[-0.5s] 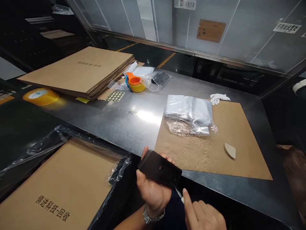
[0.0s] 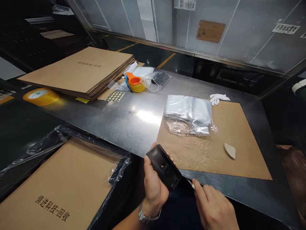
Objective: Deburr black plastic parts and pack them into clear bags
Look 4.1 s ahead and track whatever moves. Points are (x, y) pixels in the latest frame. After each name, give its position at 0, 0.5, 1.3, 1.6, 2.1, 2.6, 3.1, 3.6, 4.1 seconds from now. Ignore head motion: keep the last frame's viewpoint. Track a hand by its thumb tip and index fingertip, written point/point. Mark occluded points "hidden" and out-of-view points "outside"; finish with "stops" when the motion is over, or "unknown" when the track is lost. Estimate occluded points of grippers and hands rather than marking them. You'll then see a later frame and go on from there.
black plastic housing: (164, 167) (166, 169) (167, 169) (169, 169) (169, 169) (183, 178) (188, 188) (192, 205) (182, 180)
utility knife: (193, 186) (193, 192) (196, 191) (196, 192) (194, 201) (199, 201) (199, 200) (220, 189) (203, 194)
left hand: (148, 155)/(155, 144) (153, 154)/(161, 143) (153, 154)/(160, 144) (156, 154)/(164, 144) (156, 157)/(162, 145) (177, 156)/(191, 169) (188, 166)/(198, 179) (190, 174)/(204, 202) (175, 159)/(181, 154)
right hand: (203, 194)/(193, 180) (196, 197)/(192, 182) (199, 196)/(194, 182) (200, 195)/(198, 201) (189, 195)/(189, 213) (188, 199)/(195, 206) (186, 195)/(194, 200) (196, 175)/(197, 186) (189, 197)/(189, 189)

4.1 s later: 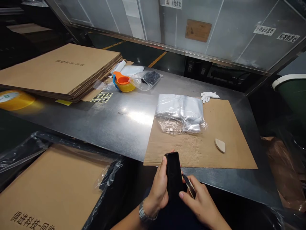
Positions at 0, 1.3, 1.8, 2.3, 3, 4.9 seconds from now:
black plastic housing: (174, 177) (180, 178) (187, 155) (188, 150) stops
utility knife: (190, 187) (204, 148) (212, 158) stops
clear plastic bag: hidden hidden hidden hidden (184, 126) (155, 136)
left hand: (167, 157)/(173, 152) (174, 157)/(188, 167) (184, 143)/(182, 139) (181, 141)/(180, 136) (188, 125)/(187, 122) (145, 135)/(145, 134)
right hand: (181, 192)/(181, 185) (204, 150)/(205, 147) (219, 151)/(218, 147) (196, 137)/(195, 138) (195, 128)/(193, 130) (168, 117)/(168, 115)

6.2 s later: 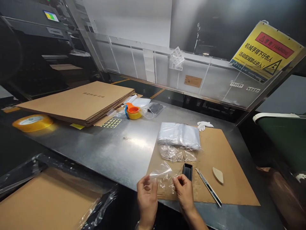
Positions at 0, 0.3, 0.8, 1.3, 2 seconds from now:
black plastic housing: (187, 175) (187, 175) (186, 180) (187, 198) (178, 203)
clear plastic bag: (163, 177) (165, 179) (160, 178) (166, 179) (170, 180)
left hand: (159, 178)/(154, 175) (170, 179)/(169, 185) (160, 178)/(160, 175) (168, 184)/(169, 180) (177, 196)/(180, 195)
right hand: (173, 177)/(174, 183) (168, 186)/(170, 191) (187, 189)/(187, 188) (192, 203)/(188, 204) (185, 208)/(181, 203)

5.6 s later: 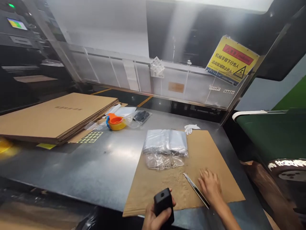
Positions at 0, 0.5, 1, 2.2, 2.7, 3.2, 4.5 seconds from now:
black plastic housing: (164, 206) (163, 229) outside (157, 212) outside (163, 229) (163, 221)
beige sanding block: (200, 182) (170, 220) (175, 227) hidden (172, 211) (169, 229) (199, 175)
left hand: (169, 207)/(169, 192) (174, 224)/(174, 226) outside (156, 196)/(163, 188) (165, 202)/(184, 210) (160, 194)/(171, 190) outside/(171, 206)
right hand: (199, 181)/(196, 173) outside/(169, 207) outside/(165, 220) unknown

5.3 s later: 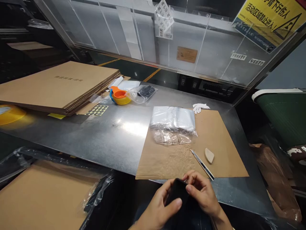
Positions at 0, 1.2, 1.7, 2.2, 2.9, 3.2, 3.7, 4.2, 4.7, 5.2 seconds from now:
black plastic housing: (178, 195) (155, 174) (154, 174) (151, 174) (138, 180) (137, 180) (144, 175) (150, 177) (151, 178) (153, 177)
utility knife: (203, 165) hidden hidden hidden (161, 204) (161, 204) (166, 198) (173, 197) stops
left hand: (182, 199)/(185, 184) (143, 161)/(149, 151) (142, 163)/(148, 151) (136, 168)/(142, 154) (117, 185)/(120, 166) (117, 187)/(118, 168) (128, 170)/(132, 157) (137, 165)/(143, 153) (137, 167)/(143, 154) (143, 163)/(148, 153)

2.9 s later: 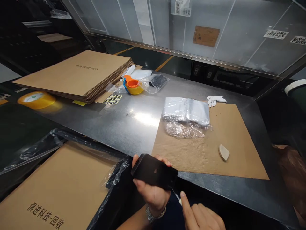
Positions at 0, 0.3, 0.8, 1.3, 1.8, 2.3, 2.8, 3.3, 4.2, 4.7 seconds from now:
black plastic housing: (155, 172) (154, 173) (160, 166) (165, 168) (166, 170) (168, 169) (171, 169) (173, 167) (184, 184) (188, 202)
utility knife: (180, 201) (180, 201) (185, 195) (191, 195) (191, 195) (192, 195) (193, 194) (200, 207) (221, 161) (221, 161)
left hand: (135, 175)/(137, 156) (135, 177)/(136, 158) (144, 160)/(147, 147) (152, 156)/(157, 144) (152, 158)/(158, 145) (158, 154)/(162, 144) (162, 154)/(166, 145) (165, 151)/(171, 144) (184, 163)/(193, 170) (187, 173)/(197, 187)
right hand: (190, 203)/(182, 193) (190, 203)/(181, 194) (191, 200)/(185, 189) (196, 200)/(190, 184) (196, 200)/(191, 186) (197, 199)/(191, 187) (198, 197)/(196, 202) (196, 191)/(191, 207) (177, 210)/(180, 200) (191, 180)/(189, 169)

